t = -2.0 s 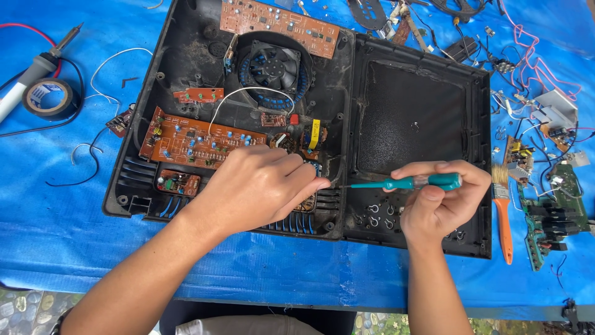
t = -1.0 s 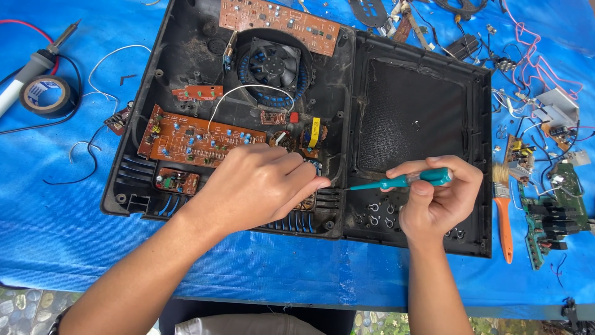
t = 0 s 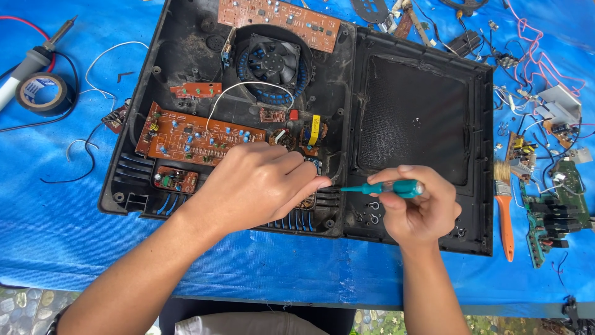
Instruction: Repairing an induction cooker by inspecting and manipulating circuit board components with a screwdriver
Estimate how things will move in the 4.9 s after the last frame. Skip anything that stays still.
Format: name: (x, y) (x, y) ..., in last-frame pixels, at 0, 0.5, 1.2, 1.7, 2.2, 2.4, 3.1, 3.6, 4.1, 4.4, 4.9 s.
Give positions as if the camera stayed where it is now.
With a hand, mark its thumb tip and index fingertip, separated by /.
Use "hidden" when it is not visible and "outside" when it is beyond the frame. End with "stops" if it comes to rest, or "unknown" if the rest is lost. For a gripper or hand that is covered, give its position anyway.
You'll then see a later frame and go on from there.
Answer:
teal tester screwdriver: (381, 188) (374, 195) (370, 196) (379, 194) (374, 195) (371, 194) (359, 189) (356, 187) (362, 188) (360, 187) (365, 187)
right hand: (383, 196)/(409, 170) (369, 205)/(396, 176) (364, 205)/(390, 176) (377, 205)/(402, 174) (372, 207)/(397, 176) (365, 203)/(390, 174) (352, 196)/(376, 168) (350, 194)/(373, 167) (359, 192)/(383, 167) (357, 192)/(382, 167) (364, 191)/(387, 166)

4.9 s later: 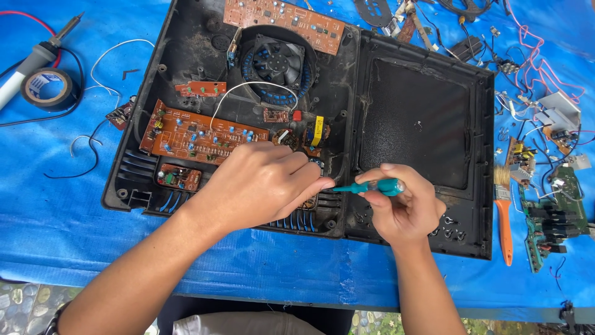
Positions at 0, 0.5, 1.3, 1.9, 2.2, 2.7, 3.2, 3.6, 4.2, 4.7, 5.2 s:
teal tester screwdriver: (366, 187) (363, 187) (367, 185) (374, 185) (363, 184) (365, 184) (364, 184) (383, 189) (382, 174) (390, 167) (386, 165)
left hand: (325, 176)/(296, 184) (325, 177)/(298, 184) (325, 175)/(296, 184) (325, 177)/(297, 183) (325, 176)/(297, 184) (325, 176)/(299, 183) (324, 175)/(297, 184) (323, 174)/(296, 179) (321, 181)/(301, 185) (322, 174)/(311, 178) (327, 175)/(317, 175)
right hand: (365, 191)/(389, 166) (361, 191)/(384, 166) (367, 186)/(390, 163) (378, 185)/(401, 163) (362, 183)/(387, 164) (364, 183)/(389, 166) (361, 183)/(386, 167) (398, 196)/(419, 177) (404, 175)/(427, 150) (417, 168)/(435, 145) (416, 165)/(429, 144)

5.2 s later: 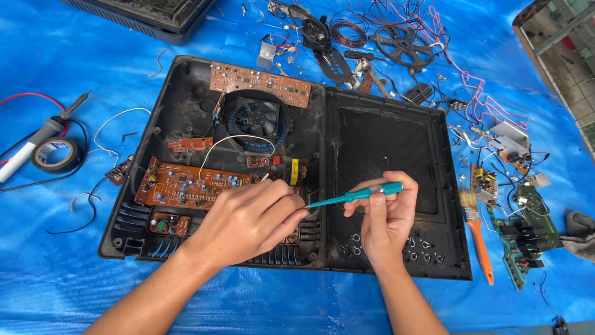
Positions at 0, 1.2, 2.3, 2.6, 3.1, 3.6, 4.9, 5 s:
teal tester screwdriver: (355, 195) (385, 174) (319, 225) (316, 225) (327, 223) (379, 208) (385, 196) (385, 196)
left hand: (302, 207)/(295, 209) (264, 167)/(268, 160) (307, 238)/(295, 222) (306, 232)/(293, 227) (306, 234)/(298, 219) (280, 228)/(304, 213) (270, 236)/(283, 202) (271, 236)/(282, 205)
right hand: (379, 192)/(388, 174) (401, 184)/(410, 175) (306, 229)/(322, 206) (309, 230)/(315, 209) (309, 247)/(330, 190) (367, 176)/(381, 153) (374, 172)/(369, 169) (373, 171)/(368, 169)

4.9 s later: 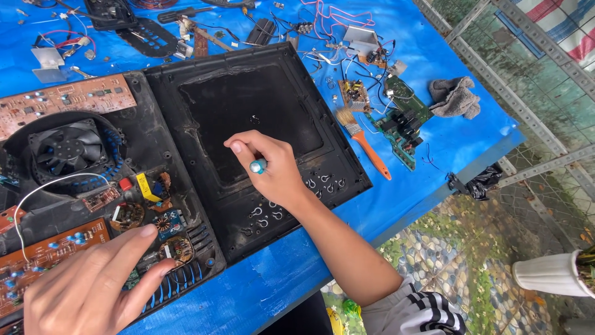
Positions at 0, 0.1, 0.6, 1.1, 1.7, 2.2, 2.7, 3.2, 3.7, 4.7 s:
teal tester screwdriver: (258, 165) (258, 165) (244, 182) (361, 88) (367, 82) (350, 108) (281, 186) (281, 209) (276, 219) (278, 221)
tan power supply board with heatsink and yellow transformer: (354, 94) (354, 94) (354, 94) (352, 91) (354, 67) (312, 58) (219, 141) (221, 165) (206, 191) (206, 199)
left hand: (157, 270)/(145, 230) (158, 270)/(146, 234) (156, 266)/(151, 234) (160, 265)/(154, 235) (162, 264)/(155, 238) (156, 261)/(153, 239) (136, 233)/(106, 211) (120, 227)/(113, 226) (166, 239)/(147, 231) (160, 239)/(148, 244)
right hand: (233, 147)/(229, 145) (232, 147)/(228, 146) (216, 164)/(213, 162) (348, 96)/(370, 89) (359, 91)/(370, 72) (327, 97)/(335, 63) (250, 158)/(250, 128) (242, 181)/(250, 158) (237, 205)/(244, 172) (237, 213)/(244, 180)

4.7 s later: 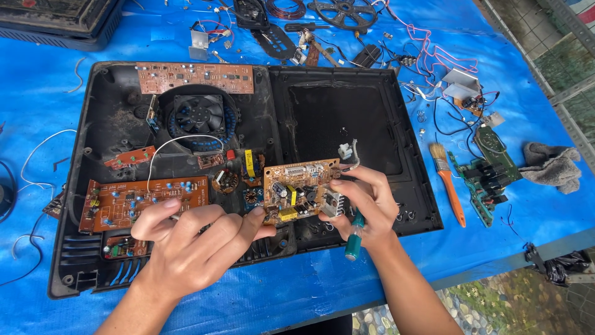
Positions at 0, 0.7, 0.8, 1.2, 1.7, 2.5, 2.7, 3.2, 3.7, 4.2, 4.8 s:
tan power supply board with heatsink and yellow transformer: (302, 191) (304, 185) (303, 185) (302, 181) (302, 179) (297, 183) (297, 183) (308, 179) (303, 189) (296, 195) (292, 197)
left hand: (265, 213)/(259, 213) (268, 209)/(266, 209) (266, 209)/(264, 208) (261, 201)/(262, 205) (261, 211)/(267, 199) (255, 212)/(261, 200) (253, 213)/(262, 200) (262, 212)/(264, 195) (272, 221)/(265, 185) (275, 237)/(269, 186) (272, 233)/(272, 190)
right hand: (319, 211)/(335, 184) (319, 207)/(334, 180) (317, 210)/(333, 181) (313, 207)/(332, 178) (321, 200)/(333, 174) (319, 204)/(326, 177) (319, 203)/(327, 176) (325, 198)/(337, 174) (318, 211)/(334, 182) (318, 211)/(326, 186) (322, 209)/(322, 185)

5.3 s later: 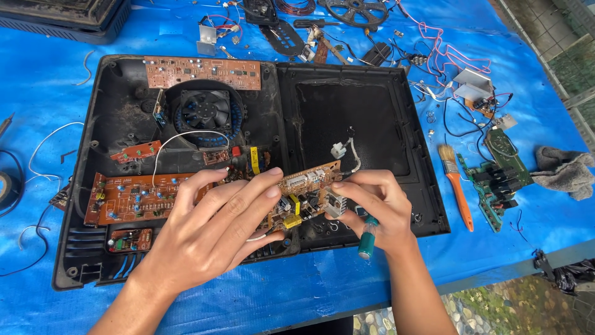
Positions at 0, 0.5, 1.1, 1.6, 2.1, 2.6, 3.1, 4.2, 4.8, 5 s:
teal tester screwdriver: (368, 235) (367, 234) (359, 238) (365, 239) (363, 248) (360, 251) (376, 248) (370, 254) (370, 245) (363, 262)
tan power supply board with heatsink and yellow transformer: (301, 196) (301, 198) (299, 198) (301, 199) (301, 202) (301, 201) (312, 217) (327, 290) (232, 319) (231, 312)
left hand: (280, 234)/(275, 190) (277, 236)/(276, 197) (277, 236)/(279, 200) (276, 237)/(276, 200) (265, 226)/(272, 182) (263, 223)/(270, 180) (284, 253)/(268, 224) (312, 291)/(311, 235) (212, 324)/(198, 314) (208, 314)/(195, 296)
right hand: (328, 211)/(338, 185) (328, 227)/(332, 188) (322, 225)/(325, 190) (322, 225)/(331, 192) (314, 237)/(323, 205) (312, 244)/(322, 209) (343, 234)/(348, 195) (344, 270)/(315, 224) (351, 261)/(308, 196) (316, 257)/(319, 232)

